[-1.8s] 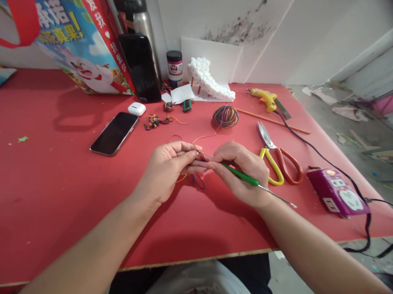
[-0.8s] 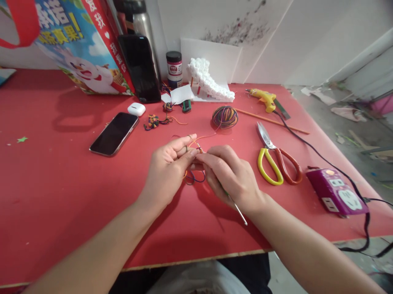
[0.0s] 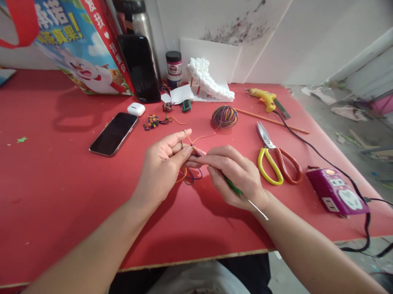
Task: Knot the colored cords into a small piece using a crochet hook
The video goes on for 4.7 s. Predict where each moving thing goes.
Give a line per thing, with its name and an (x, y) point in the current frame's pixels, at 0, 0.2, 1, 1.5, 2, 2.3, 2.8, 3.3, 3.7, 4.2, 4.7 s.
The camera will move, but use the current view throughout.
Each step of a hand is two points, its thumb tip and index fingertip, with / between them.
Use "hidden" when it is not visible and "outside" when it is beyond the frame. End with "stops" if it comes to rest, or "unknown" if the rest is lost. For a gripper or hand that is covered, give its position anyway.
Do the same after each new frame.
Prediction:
green-handled crochet hook: (233, 185) (233, 184) (242, 164) (243, 157) (246, 156) (243, 159) (241, 155) (242, 161) (252, 158) (246, 166) (230, 184)
small knotted piece of multicolored cord: (195, 153) (196, 153) (200, 155) (201, 157) (201, 163) (203, 163) (204, 160) (203, 161) (207, 171) (206, 165) (202, 159)
left hand: (198, 145)/(193, 129) (199, 146)/(195, 130) (204, 150)/(197, 127) (205, 153)/(202, 127) (206, 158)/(202, 127) (205, 159)/(198, 128) (204, 157)/(196, 129) (205, 157)/(196, 131) (209, 166)/(206, 136) (209, 160)/(199, 132) (203, 155)/(195, 133)
right hand: (212, 170)/(196, 163) (211, 168)/(197, 163) (216, 157)/(210, 155) (220, 152)/(215, 155) (222, 152)/(219, 159) (219, 154)/(214, 160) (219, 145)/(215, 150) (221, 153)/(213, 156) (225, 155)/(222, 169) (214, 161)/(215, 171) (209, 165)/(201, 163)

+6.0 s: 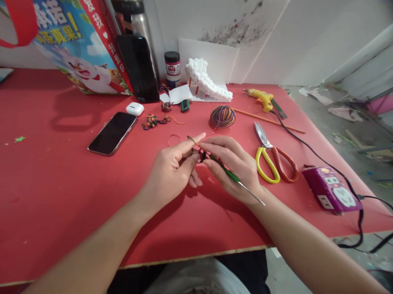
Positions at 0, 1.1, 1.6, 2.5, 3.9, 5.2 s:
green-handled crochet hook: (228, 173) (224, 179) (218, 179) (238, 166) (237, 155) (237, 169)
left hand: (204, 155)/(208, 135) (199, 150)/(190, 129) (197, 155)/(194, 138) (196, 154)/(193, 130) (203, 150)/(196, 122) (208, 148)/(203, 121)
right hand: (204, 164)/(197, 148) (202, 165)/(200, 160) (200, 169)/(194, 159) (210, 157)/(209, 164) (222, 145)/(213, 146) (215, 160)/(206, 159)

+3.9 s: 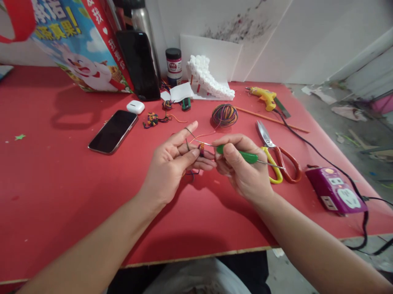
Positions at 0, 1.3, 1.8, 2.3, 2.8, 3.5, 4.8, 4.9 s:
green-handled crochet hook: (241, 155) (241, 169) (239, 163) (233, 161) (233, 157) (220, 170) (242, 154) (242, 154)
small knotted piece of multicolored cord: (202, 150) (203, 158) (203, 155) (202, 153) (200, 151) (200, 155) (194, 154) (193, 154)
left hand: (205, 150)/(197, 120) (210, 147)/(205, 119) (209, 149)/(204, 118) (205, 148)/(200, 129) (204, 148)/(198, 130) (211, 148)/(195, 124) (203, 149)/(191, 125) (202, 149)/(190, 124)
right hand: (225, 145)/(215, 146) (218, 160)/(208, 159) (217, 157)/(210, 155) (211, 157)/(205, 154) (215, 154)/(210, 148) (205, 163)/(197, 151) (225, 151)/(220, 146) (225, 151)/(220, 146)

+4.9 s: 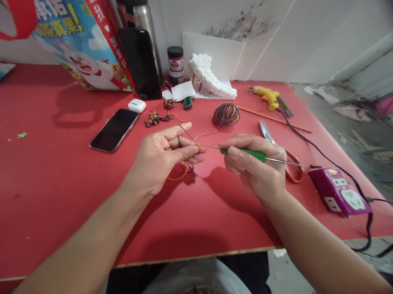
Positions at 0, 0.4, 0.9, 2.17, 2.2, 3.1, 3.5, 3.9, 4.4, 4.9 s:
green-handled crochet hook: (245, 154) (253, 155) (240, 157) (210, 130) (209, 129) (216, 145) (218, 145) (217, 145) (217, 146) (220, 138)
small knotted piece of multicolored cord: (195, 153) (200, 164) (202, 168) (195, 153) (195, 152) (197, 160) (199, 157) (196, 153) (191, 157) (193, 160)
left hand: (204, 148)/(192, 123) (209, 159)/(204, 135) (215, 164)/(214, 139) (202, 140)/(193, 152) (202, 140)/(193, 152) (202, 146)/(194, 160) (203, 150)/(196, 149) (200, 140)/(191, 149) (200, 144)/(192, 145) (202, 151)/(192, 152)
right hand: (227, 151)/(223, 145) (231, 154)/(229, 154) (225, 152)/(222, 153) (191, 156)/(200, 165) (191, 155)/(199, 167) (205, 144)/(202, 145) (211, 142)/(205, 145) (209, 145)/(204, 143) (208, 147)/(203, 142) (215, 138)/(210, 137)

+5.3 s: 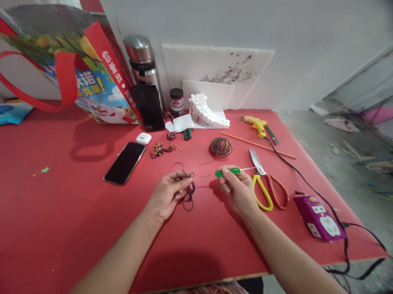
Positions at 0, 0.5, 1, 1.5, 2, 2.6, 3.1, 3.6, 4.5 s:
small knotted piece of multicolored cord: (192, 186) (190, 183) (202, 179) (201, 187) (202, 180) (201, 181) stops
left hand: (196, 181)/(188, 177) (194, 179)/(187, 174) (194, 177)/(193, 178) (200, 183)/(201, 177) (198, 182)/(203, 182) (196, 183)/(202, 184) (201, 187)/(202, 182) (197, 184)/(198, 186) (199, 186)/(197, 184)
right hand: (223, 168)/(220, 171) (220, 178)/(224, 185) (204, 181)/(202, 185) (200, 188)/(196, 192) (202, 181)/(201, 189) (204, 178)/(201, 184) (203, 181)/(203, 184) (201, 185)/(200, 180) (202, 184)/(202, 184)

